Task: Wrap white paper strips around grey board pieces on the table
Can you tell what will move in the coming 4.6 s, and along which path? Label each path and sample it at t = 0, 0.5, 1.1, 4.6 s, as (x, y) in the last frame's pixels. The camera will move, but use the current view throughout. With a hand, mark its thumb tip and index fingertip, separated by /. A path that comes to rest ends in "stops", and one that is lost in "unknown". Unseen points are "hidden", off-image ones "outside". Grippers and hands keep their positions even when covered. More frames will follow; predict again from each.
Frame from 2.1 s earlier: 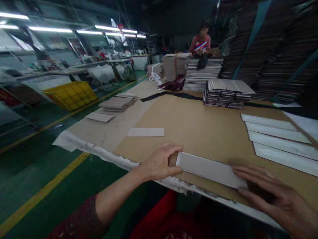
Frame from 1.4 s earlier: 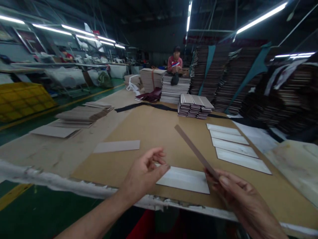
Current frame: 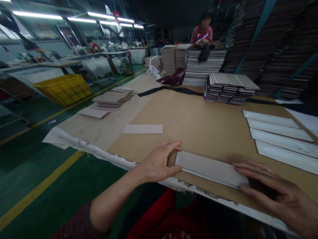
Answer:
left hand: (179, 169)/(182, 143) (179, 168)/(185, 148) (179, 167)/(185, 149) (187, 162)/(200, 148)
right hand: (241, 188)/(235, 169) (239, 187)/(231, 169) (238, 187)/(230, 168) outside

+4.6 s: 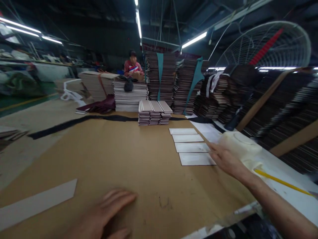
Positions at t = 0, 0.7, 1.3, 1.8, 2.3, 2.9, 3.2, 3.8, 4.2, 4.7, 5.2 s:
grey board strip: (37, 203) (37, 203) (37, 203) (33, 206) (71, 213) (158, 171) (153, 200) (134, 219) (134, 219) (131, 219) (130, 219)
white paper strip with dark edges: (197, 159) (167, 198) (133, 228) (133, 228) (133, 228) (133, 228) (131, 233) (133, 232) (134, 232) (132, 233) (131, 234)
left hand: (119, 228)/(132, 196) outside/(137, 201) (7, 237)/(27, 208) (6, 232)/(20, 213) outside/(49, 213) outside/(78, 194) outside/(95, 217) outside/(93, 218) outside/(95, 218) outside/(98, 225) outside/(99, 226)
right hand: (211, 150)/(207, 143) (198, 207)/(190, 191) unknown

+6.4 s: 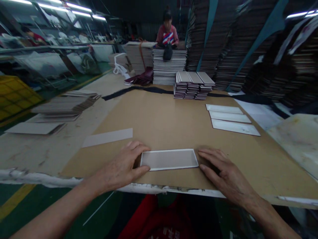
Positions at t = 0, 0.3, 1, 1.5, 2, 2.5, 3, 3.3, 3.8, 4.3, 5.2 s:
grey board strip: (169, 159) (171, 166) (173, 209) (163, 229) (171, 229) (172, 225) (172, 226) (168, 223) (169, 225) (176, 207) (189, 155)
white paper strip with dark edges: (169, 167) (172, 174) (184, 215) (180, 225) (183, 227) (186, 223) (187, 223) (182, 220) (183, 225) (186, 212) (187, 164)
left hand: (148, 167)/(150, 153) (149, 175)/(147, 164) (172, 238)/(183, 186) (144, 174)/(192, 227) (159, 178)/(199, 229) (161, 177)/(200, 238) (165, 185)/(200, 238) (173, 187)/(196, 227) (183, 191)/(200, 224) (184, 190)/(199, 201) (173, 171)/(163, 150)
right hand: (203, 165)/(197, 154) (201, 166)/(195, 153) (197, 176)/(184, 156) (194, 202)/(186, 173) (194, 191)/(194, 193) (196, 188)/(199, 199) (193, 185)/(195, 198) (213, 160)/(209, 160) (183, 175)/(190, 185) (186, 157)/(193, 166) (212, 147)/(214, 158)

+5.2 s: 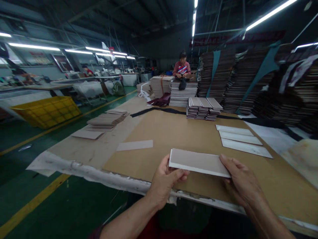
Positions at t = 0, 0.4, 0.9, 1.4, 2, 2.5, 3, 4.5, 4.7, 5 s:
grey board strip: (200, 162) (195, 172) (190, 171) (189, 170) (191, 170) (211, 152) (192, 164) (236, 162) (229, 168) (212, 176)
white paper strip with dark edges: (199, 170) (193, 178) (188, 177) (186, 177) (187, 176) (194, 179) (190, 177) (195, 178) (196, 179) (191, 178)
left hand: (188, 170)/(179, 157) (180, 168)/(174, 156) (181, 171)/(175, 156) (183, 170)/(175, 154) (179, 172)/(172, 155) (173, 172)/(167, 151) (182, 141)/(182, 152) (173, 175)/(178, 157) (173, 177)/(178, 160) (176, 182)/(177, 160)
right hand: (218, 157)/(222, 168) (215, 172)/(219, 164) (196, 178)/(192, 170) (195, 179)/(191, 172) (201, 182)/(195, 182) (221, 159)/(220, 166) (209, 175)/(202, 165) (247, 181)/(244, 165) (239, 185)/(236, 168) (222, 191)/(216, 174)

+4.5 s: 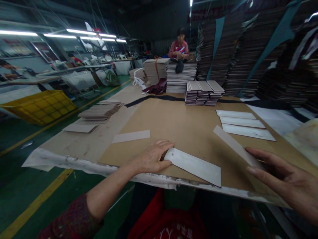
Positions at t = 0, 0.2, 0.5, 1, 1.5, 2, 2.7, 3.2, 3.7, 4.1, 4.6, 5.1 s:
grey board strip: (238, 148) (230, 155) (212, 163) (192, 163) (188, 161) (187, 162) (186, 162) (186, 162) (189, 162) (188, 162) (188, 162) (192, 163)
white paper strip with dark edges: (194, 166) (195, 167) (190, 166) (188, 170) (187, 169) (186, 170) (186, 170) (186, 170) (189, 170) (187, 170) (188, 171) (192, 171)
left hand: (172, 164)/(176, 146) (171, 166)/(176, 149) (174, 171)/(175, 150) (169, 167)/(172, 149) (169, 168)/(172, 149) (169, 165)/(172, 150) (170, 164)/(174, 152) (169, 163)/(174, 155) (169, 162)/(174, 155) (169, 162)/(174, 155) (168, 163)/(174, 156) (171, 170)/(175, 158)
right hand: (249, 167)/(246, 151) (240, 171)/(237, 155) (223, 178)/(216, 161) (205, 171)/(198, 159) (200, 171)/(194, 159) (200, 172)/(194, 160) (200, 172)/(193, 160) (200, 171)/(192, 161) (210, 171)/(203, 162) (210, 171)/(202, 163) (207, 177)/(203, 166) (233, 185)/(223, 165)

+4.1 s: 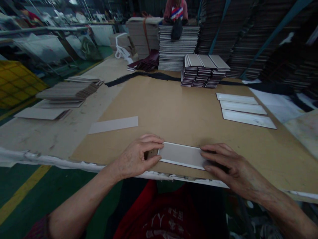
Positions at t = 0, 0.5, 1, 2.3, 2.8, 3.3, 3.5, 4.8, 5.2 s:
white paper strip with dark edges: (248, 119) (248, 119) (248, 119) (248, 119) (248, 119) (248, 119) (248, 115) (188, 152) (188, 152)
left hand: (161, 156)/(166, 149) (159, 157)/(167, 149) (163, 165)/(168, 151) unknown
right hand: (208, 166)/(200, 157) (204, 172)/(200, 158) (231, 179)/(222, 158) (226, 53)/(224, 53) (212, 64)/(210, 67) (280, 112)/(273, 105) (272, 122)/(266, 117) unknown

